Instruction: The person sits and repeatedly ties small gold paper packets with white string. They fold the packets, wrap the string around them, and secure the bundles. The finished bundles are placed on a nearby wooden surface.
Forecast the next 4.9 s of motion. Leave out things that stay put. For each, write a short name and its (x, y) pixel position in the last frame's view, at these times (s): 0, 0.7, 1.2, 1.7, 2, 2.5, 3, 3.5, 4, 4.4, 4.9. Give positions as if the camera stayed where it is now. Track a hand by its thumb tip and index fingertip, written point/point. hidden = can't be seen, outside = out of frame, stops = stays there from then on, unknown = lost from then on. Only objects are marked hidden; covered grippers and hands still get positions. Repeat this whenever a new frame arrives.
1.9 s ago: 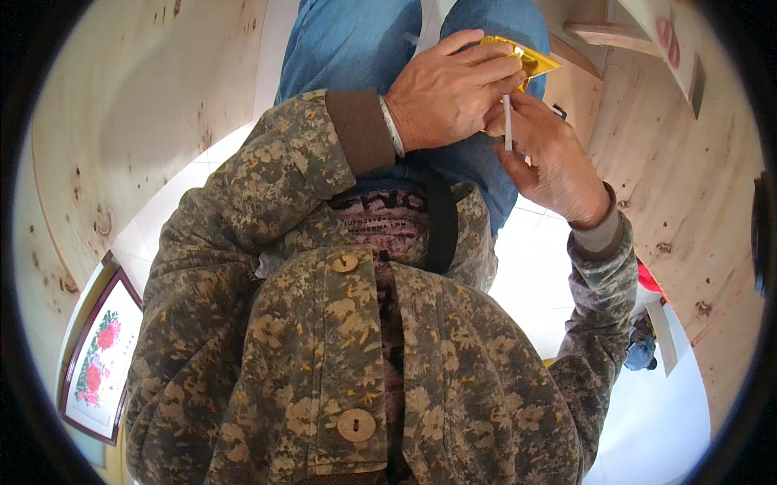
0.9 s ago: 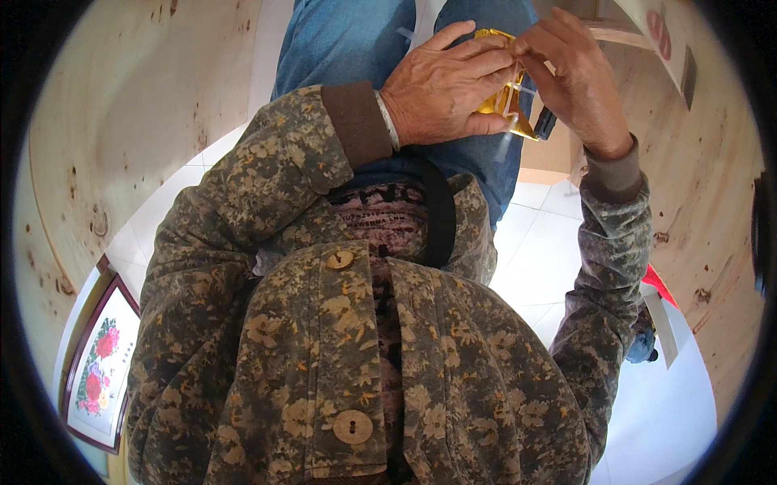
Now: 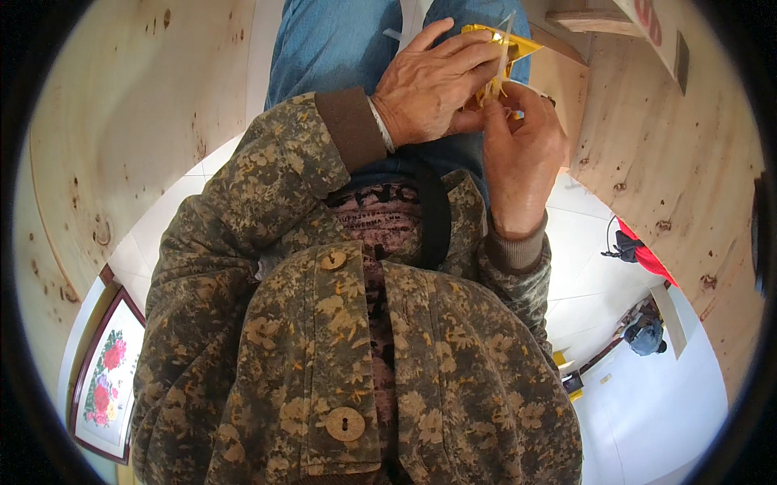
left hand: (494, 120)/(499, 62) (484, 110)/(502, 58) (500, 85)/(495, 65) (492, 73)/(494, 61) (488, 73)/(488, 63) (487, 63)/(488, 55) (489, 59)/(487, 47) (486, 65)/(495, 48) (489, 66)/(495, 49) (489, 63)/(492, 51) (496, 58)/(494, 43)
right hand: (494, 99)/(506, 87) (491, 99)/(492, 80) (487, 100)/(487, 83) (486, 101)/(488, 79) (485, 101)/(487, 80) (485, 100)/(488, 79) (477, 109)/(488, 97) (466, 129)/(483, 118) (467, 132)/(476, 126) (464, 134)/(470, 131) (468, 137)/(475, 136)

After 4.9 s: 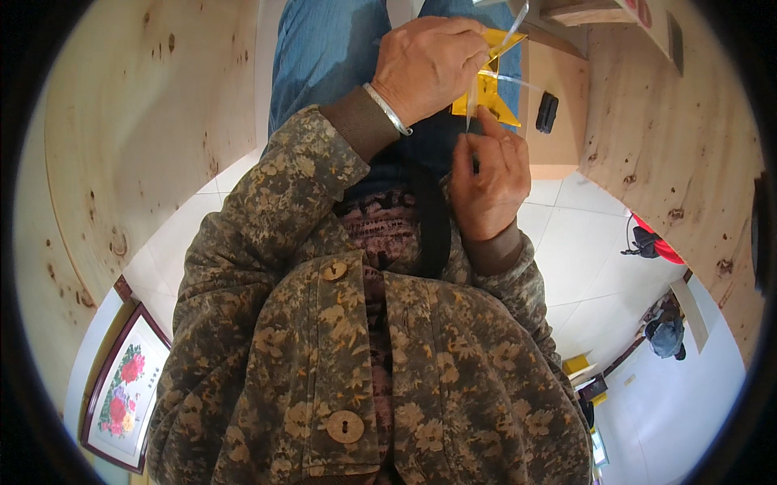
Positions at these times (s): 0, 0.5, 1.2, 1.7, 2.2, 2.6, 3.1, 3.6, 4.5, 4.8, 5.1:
left hand: (485, 57)/(482, 42) (485, 64)/(489, 52) (482, 61)/(485, 50) (475, 52)/(477, 44) (477, 51)/(476, 44) (473, 54)/(477, 47) (484, 48)/(478, 48) (483, 45)/(474, 50) (485, 49)/(479, 50) (474, 48)/(478, 40) (467, 45)/(468, 46)
right hand: (466, 138)/(473, 136) (472, 136)/(482, 141) (470, 140)/(476, 141) (468, 143)/(471, 151) (470, 143)/(472, 153) (468, 146)/(472, 146) (467, 148)/(471, 141) (468, 150)/(471, 132) (475, 140)/(476, 130) stops

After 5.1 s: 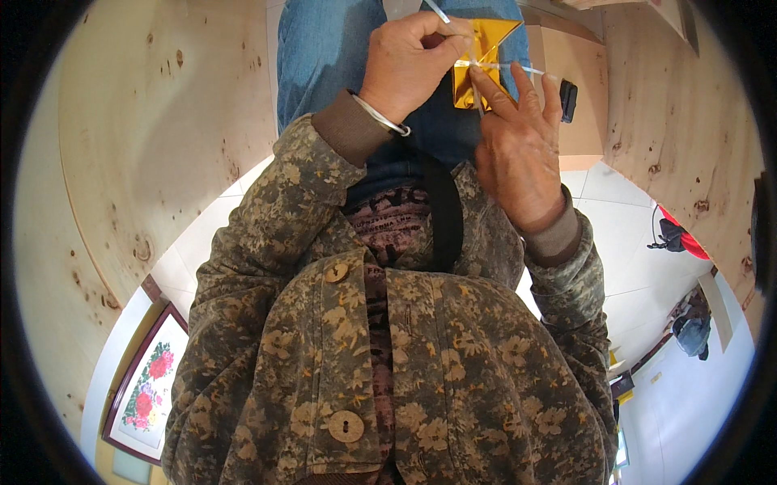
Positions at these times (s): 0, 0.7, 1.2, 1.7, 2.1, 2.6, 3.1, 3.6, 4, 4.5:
white string: (474, 63) (483, 67) (487, 67) (496, 68) (491, 67) stops
left hand: (466, 37)/(469, 38) (461, 65)/(477, 56) (457, 78)/(483, 63) (460, 82)/(491, 63) (455, 85)/(488, 64) (453, 85)/(488, 64) (454, 89)/(487, 66) (454, 86)/(489, 63) (452, 83)/(474, 68) (443, 63)/(441, 54)
right hand: (489, 136)/(488, 128) (495, 133)/(493, 127) (500, 137)/(499, 132) (561, 87)/(564, 88) (545, 65)/(547, 63) (577, 63)/(568, 34) (515, 71)/(514, 56) (504, 66)/(506, 68) (510, 69)/(507, 70) (514, 68)/(505, 64)

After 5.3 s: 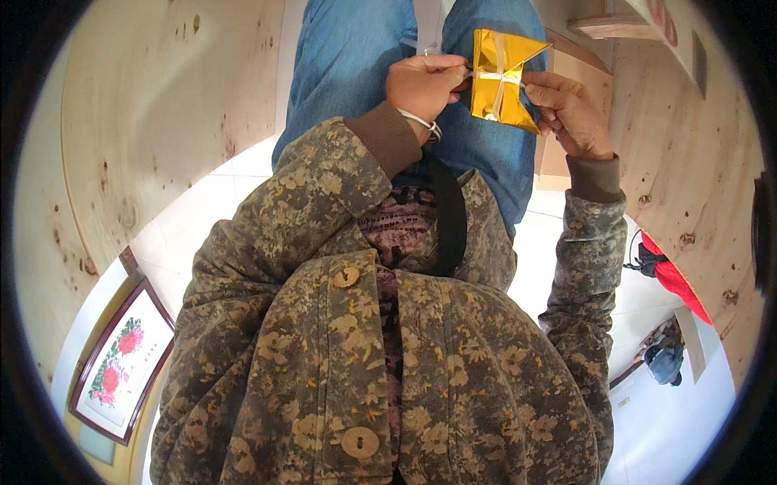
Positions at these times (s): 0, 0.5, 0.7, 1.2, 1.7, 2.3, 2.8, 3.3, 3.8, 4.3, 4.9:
white string: (501, 78) (506, 78) (508, 80) (507, 81) (505, 80) (501, 81) (495, 82) (485, 77) (475, 91) (468, 82) (473, 78)
left hand: (462, 67)/(462, 60) (465, 65)/(467, 60) (469, 66)/(469, 60) (468, 64)/(470, 59) (470, 63)/(472, 60) (473, 67)/(469, 63) (450, 34)/(444, 5) (490, 94)/(484, 62) (506, 89)/(487, 75) (500, 92)/(475, 53) (504, 93)/(478, 48)
right hand: (527, 85)/(516, 80) (527, 89)/(517, 77) (529, 91)/(519, 78) (530, 90)/(517, 80) (519, 70)/(515, 86) (508, 79)/(518, 92) (507, 85)/(515, 92) (505, 87)/(506, 84) (509, 86)/(510, 91) (536, 82)/(536, 85) (534, 57)/(533, 47)

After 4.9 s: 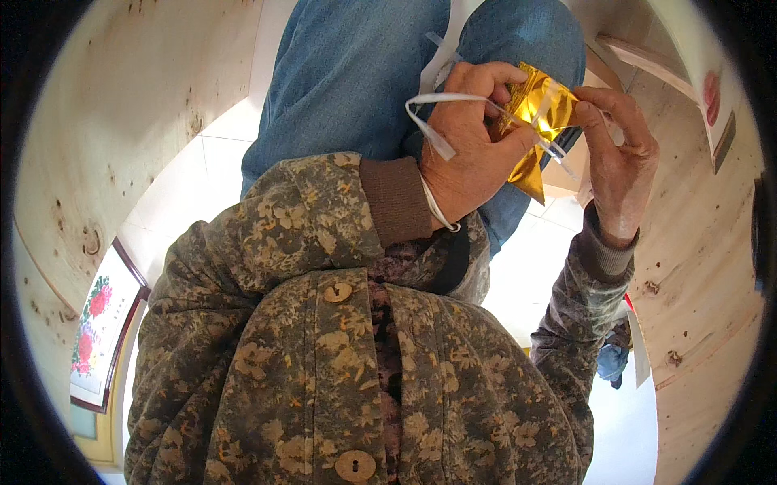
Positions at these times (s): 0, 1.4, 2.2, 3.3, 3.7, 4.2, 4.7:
gold foil paper packet: (538, 124) (543, 129) (545, 122) (550, 121) (547, 127) (553, 125) (556, 122)
white string: (498, 109) (534, 124) (533, 120) (536, 128) (532, 123) (516, 122) (520, 131)
left hand: (527, 135)/(517, 79) (528, 131)/(523, 98) (535, 133)/(530, 104) (532, 111)/(532, 103) (534, 116)/(539, 105) (531, 120)/(541, 110) (533, 134)/(539, 113)
right hand: (575, 107)/(578, 95) (559, 159)/(566, 150) (541, 159)/(551, 160) (502, 166)/(530, 134) (508, 163)/(537, 134) stops

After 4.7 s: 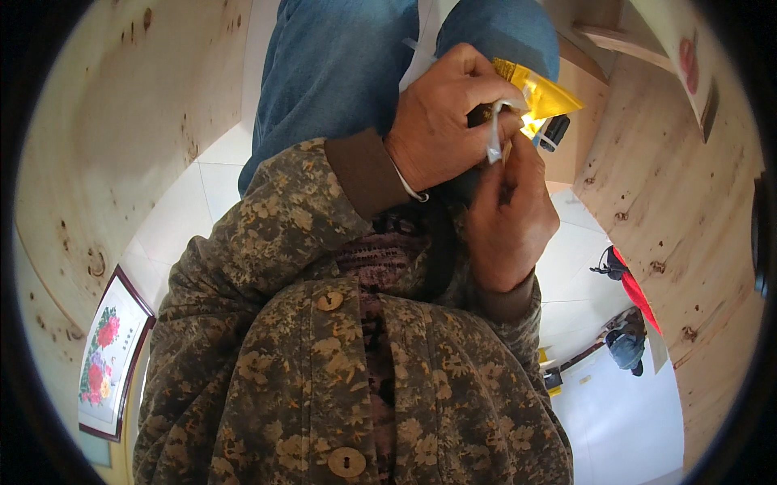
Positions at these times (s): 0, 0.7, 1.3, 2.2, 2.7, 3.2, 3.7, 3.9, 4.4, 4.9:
gold foil paper packet: (532, 109) (524, 117) (523, 118) (520, 118) (522, 122) (511, 127) (511, 126) (515, 124) stops
white string: (498, 124) (504, 164) (502, 168) (499, 169) (499, 154) (493, 138) (493, 134) (500, 138) (506, 152) (501, 142)
left hand: (512, 125)/(514, 104) (507, 127)/(511, 109) (509, 129)/(511, 112) (504, 125)/(506, 112) (496, 123)/(498, 108) (495, 124)/(490, 109) (493, 124)/(491, 109) (497, 128)/(496, 110) (502, 123)/(506, 109) (501, 125)/(500, 107)
right hand: (493, 156)/(516, 128) (569, 98)/(570, 90) (561, 92)/(564, 87) (556, 89)/(559, 88) (597, 102)/(594, 91) (563, 118)/(567, 102) (574, 109)/(580, 92) (563, 102)/(570, 91) (563, 95)/(566, 90) (577, 103)/(583, 86)

